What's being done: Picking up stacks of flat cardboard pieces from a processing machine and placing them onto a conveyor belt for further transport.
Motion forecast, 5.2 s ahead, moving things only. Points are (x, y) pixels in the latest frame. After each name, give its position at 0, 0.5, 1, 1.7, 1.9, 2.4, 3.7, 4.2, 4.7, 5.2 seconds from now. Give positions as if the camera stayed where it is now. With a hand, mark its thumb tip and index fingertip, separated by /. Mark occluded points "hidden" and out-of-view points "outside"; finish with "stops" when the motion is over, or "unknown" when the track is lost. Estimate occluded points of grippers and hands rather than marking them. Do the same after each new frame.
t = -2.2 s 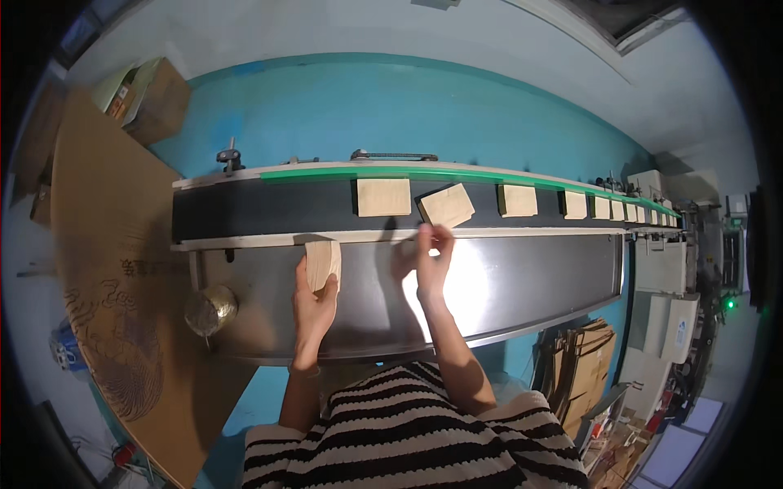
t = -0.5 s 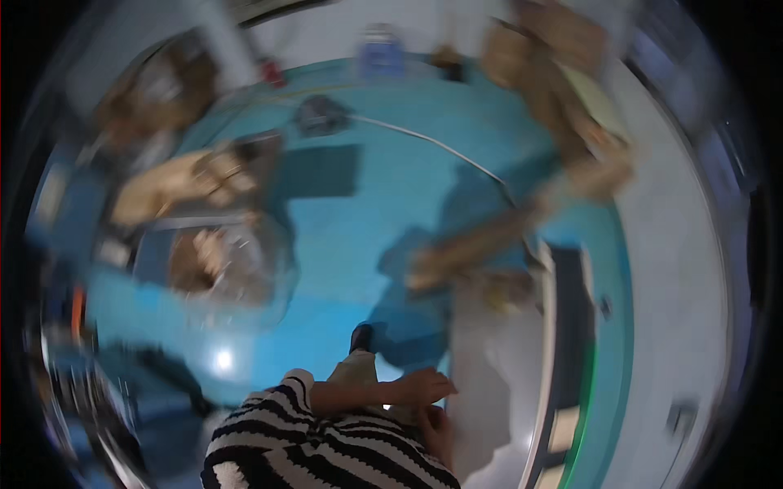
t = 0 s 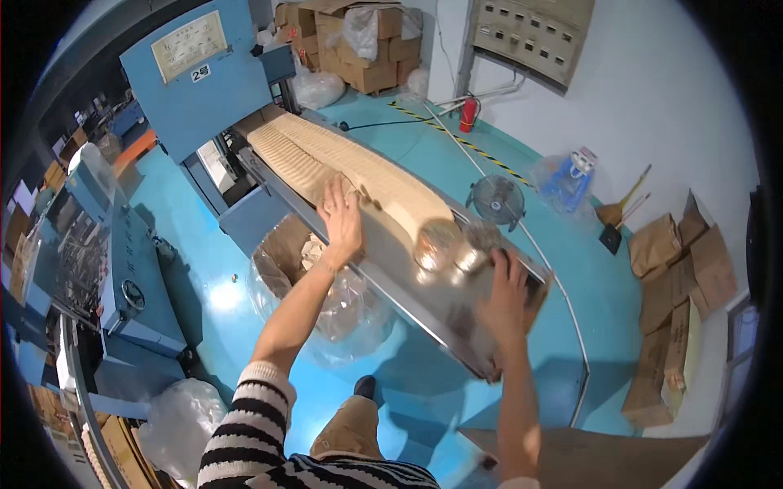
long row of folded tan pieces: (373, 175) (373, 175) (373, 175) (388, 195) (392, 194) (392, 198) (455, 242) (446, 241) (469, 328) outside
shiny wrapped round weight: (477, 244) (498, 230) (364, 194) (342, 173) (342, 173) (342, 173) (342, 173) (342, 173) hidden hidden
left hand: (364, 227)/(360, 204) (300, 183)/(302, 178) (330, 167)/(334, 161) (433, 196)/(451, 180) (422, 162)/(428, 149) (339, 118)/(336, 116) (420, 175)/(412, 146) (418, 190)/(425, 160) (460, 271)/(497, 230) outside
right hand: (488, 305)/(505, 266) (449, 207)/(463, 198) (346, 188)/(365, 160) (456, 216)/(470, 218) (472, 185)/(478, 196) (456, 186)/(461, 191) (517, 242)/(546, 241) (489, 237)/(516, 219) (538, 428)/(589, 414) unknown

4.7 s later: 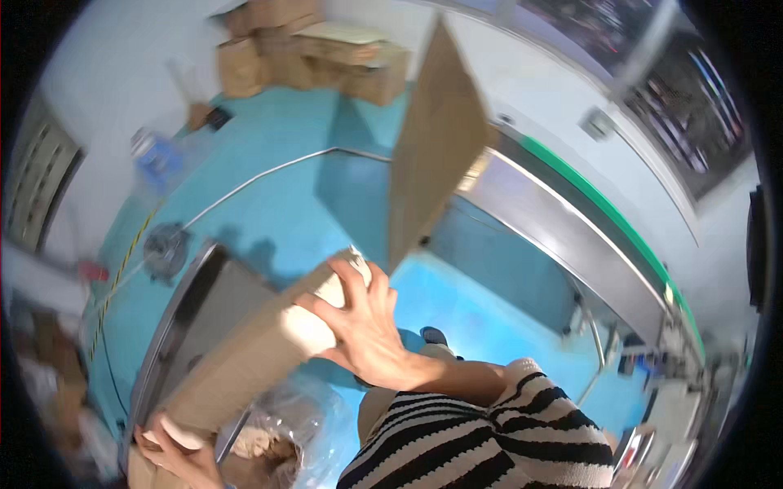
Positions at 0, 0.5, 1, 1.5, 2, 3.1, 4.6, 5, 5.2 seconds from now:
long row of folded tan pieces: (254, 355) (581, 227) (591, 211) (571, 171) (575, 172) (583, 172) (565, 166) stops
small tan stack: hidden hidden hidden hidden hidden hidden (614, 152) (618, 158) (643, 164)
left hand: (195, 433)/(149, 419) (555, 226)/(551, 199) (558, 186)/(543, 171) (593, 184)/(595, 171) (601, 196)/(600, 189) (597, 191)/(595, 184) (590, 184)/(592, 176) stops
right hand: (322, 352)/(297, 305) (600, 255)/(611, 239) (616, 232)/(618, 235) (604, 199)/(597, 205) (602, 194)/(600, 200) (631, 214)/(628, 220) (593, 187)/(587, 193) (601, 188)/(595, 196) (590, 184)/(587, 192)

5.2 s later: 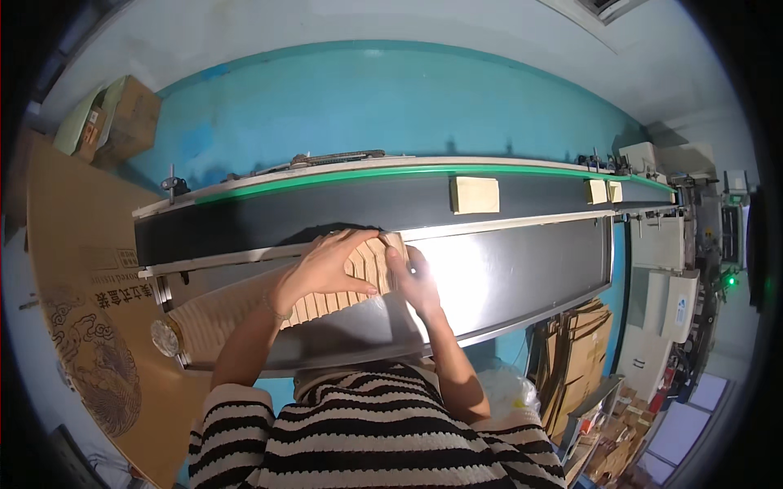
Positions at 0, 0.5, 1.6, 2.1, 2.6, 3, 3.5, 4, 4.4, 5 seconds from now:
long row of folded tan pieces: (281, 301) (269, 302) (267, 303) (267, 303) (261, 303) (236, 312) (209, 323) (200, 328) (193, 333) (184, 338)
small tan stack: (394, 257) (555, 220) (555, 220) (555, 220) (555, 220) (555, 220) (555, 220) (555, 220) hidden hidden
small tan stack: hidden (357, 258) (528, 220) (528, 220) (528, 220) (528, 220) (528, 220) (528, 220) (528, 220) hidden
small tan stack: hidden hidden (360, 269) (460, 203) stops
small tan stack: hidden hidden hidden (360, 270) (408, 207) stops
small tan stack: hidden hidden hidden hidden (326, 275) (275, 255) stops
small tan stack: hidden hidden hidden hidden hidden (231, 306) (192, 282) stops
small tan stack: hidden hidden hidden hidden hidden hidden (144, 344) (140, 310) stops
small tan stack: hidden hidden hidden hidden hidden hidden hidden (176, 333) (187, 290) (242, 308)
left hand: (372, 291)/(374, 231) (359, 289)/(359, 235) (352, 293)/(354, 246) (347, 295)/(348, 247) (340, 298)/(342, 246) (306, 309)/(305, 257) (271, 322)/(268, 277) (256, 324)/(252, 279) (240, 334)/(237, 289) (229, 341)/(225, 296)
right hand: (391, 254)/(394, 255) (371, 254)/(380, 248) (380, 263)/(383, 261) (369, 270)/(373, 263) (359, 265)/(365, 263) (309, 277)/(326, 267) (277, 284)/(291, 283) (264, 284)/(283, 277) (280, 263)/(286, 265) (252, 281)/(266, 281)

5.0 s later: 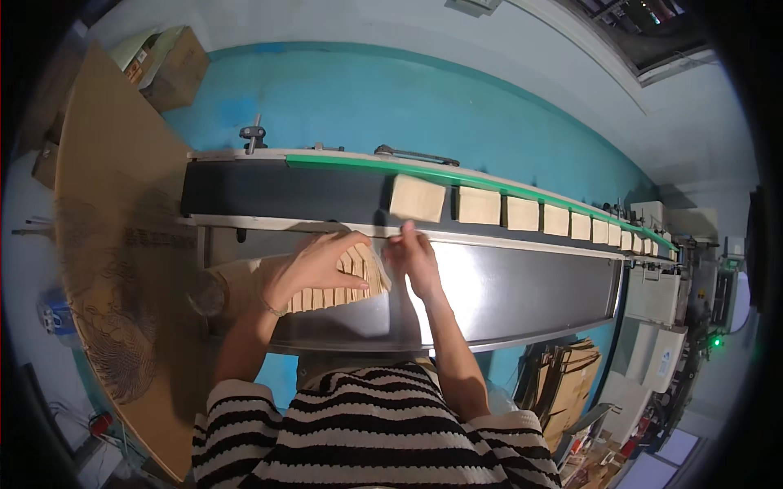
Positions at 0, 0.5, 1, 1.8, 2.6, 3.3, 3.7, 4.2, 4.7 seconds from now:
long row of folded tan pieces: (300, 281) (313, 282) (302, 284) (298, 285) (296, 284) (304, 290) (275, 292) (264, 283) (283, 282)
small tan stack: (417, 198) (496, 207) (496, 207) (496, 207) (496, 207) hidden hidden hidden hidden
small tan stack: hidden (413, 211) (584, 224) (584, 224) (584, 224) (584, 224) (584, 224) hidden hidden
small tan stack: hidden hidden (386, 259) (560, 219) (560, 219) (560, 219) (560, 219) hidden hidden
small tan stack: hidden hidden hidden (361, 261) (521, 213) (521, 213) (521, 213) hidden hidden
small tan stack: hidden hidden hidden hidden (366, 267) (470, 209) stops
small tan stack: hidden hidden hidden hidden hidden hidden (342, 279) (391, 203) (391, 203)
small tan stack: hidden hidden hidden hidden hidden hidden hidden (311, 267) (379, 231)
left hand: (363, 288)/(368, 243) (366, 289)/(372, 243) (356, 289)/(359, 248) (351, 295)/(356, 241) (342, 292)/(347, 246) (342, 297)/(345, 253) (315, 298)/(317, 254) (245, 312)/(223, 311) (289, 306)/(247, 288)
right hand: (396, 235)/(393, 241) (414, 221)/(407, 230) (390, 248)/(387, 249) (358, 267)/(371, 265) (373, 260)/(374, 255) (378, 243)/(373, 252) (340, 276)/(346, 270) (302, 270)/(312, 266) (314, 268)/(321, 263)

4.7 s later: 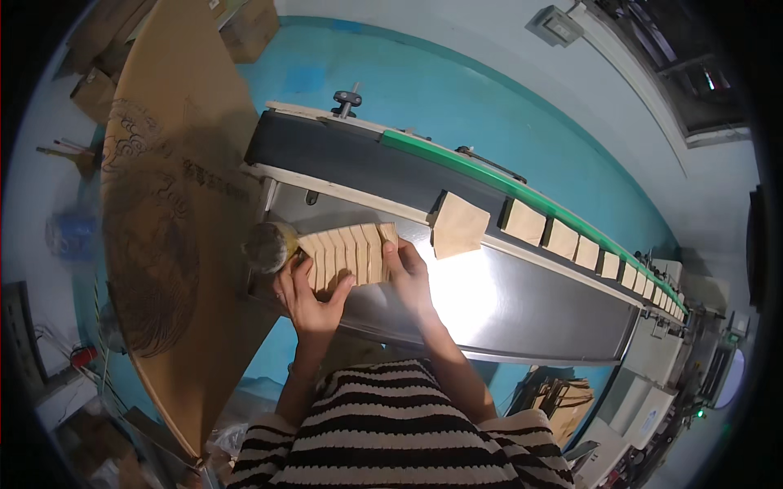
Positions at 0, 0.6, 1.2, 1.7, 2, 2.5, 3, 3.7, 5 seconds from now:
long row of folded tan pieces: (346, 256) (398, 239) (434, 240) (430, 246) (422, 240) (436, 239) (469, 240) (495, 240) (495, 236)
small tan stack: (459, 225) (518, 243) (479, 268) (495, 210) (484, 222) (456, 262) (523, 217) (638, 267) (638, 267)
small tan stack: (388, 247) (581, 235) stops
left hand: (348, 283)/(307, 254) (402, 267)/(386, 215) (436, 261)/(431, 215) (428, 266)/(420, 219) (425, 259)/(414, 214) (437, 259)/(429, 212) (470, 262)/(465, 217) (501, 261)/(491, 216) (501, 254)/(484, 210)
right hand: (384, 248)/(387, 244) (519, 248)/(528, 245) (480, 282)/(504, 260) (504, 218)/(533, 210) (503, 235)/(514, 226) (476, 271)/(489, 253) (544, 226)/(559, 221) (561, 238)/(553, 244) (532, 237)/(522, 239)

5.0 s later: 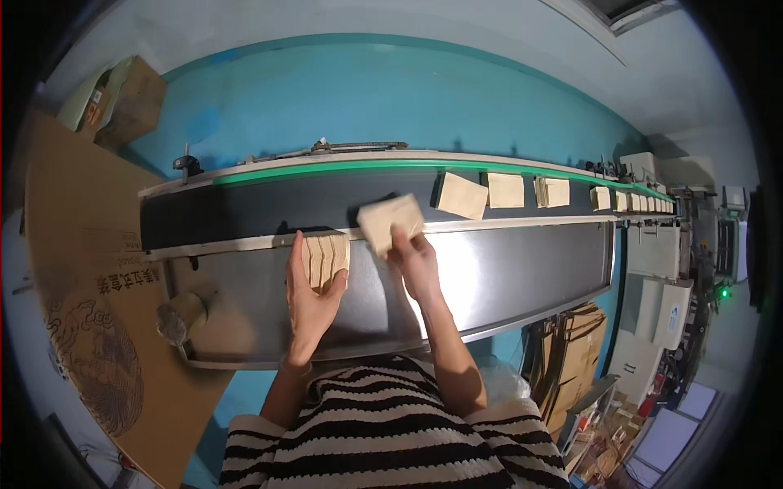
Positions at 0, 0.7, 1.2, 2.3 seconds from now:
long row of folded tan pieces: (324, 259) (343, 254) (383, 248) (437, 262)
small tan stack: (390, 222) (480, 198) stops
small tan stack: hidden (391, 193) (453, 193) (453, 193)
left hand: (341, 275)/(298, 236) (360, 273)/(310, 233) (384, 266)/(349, 232) (445, 277)/(414, 247)
right hand: (387, 235)/(387, 236) (415, 222)/(412, 224) (537, 218)/(533, 221) (451, 261)/(448, 254)

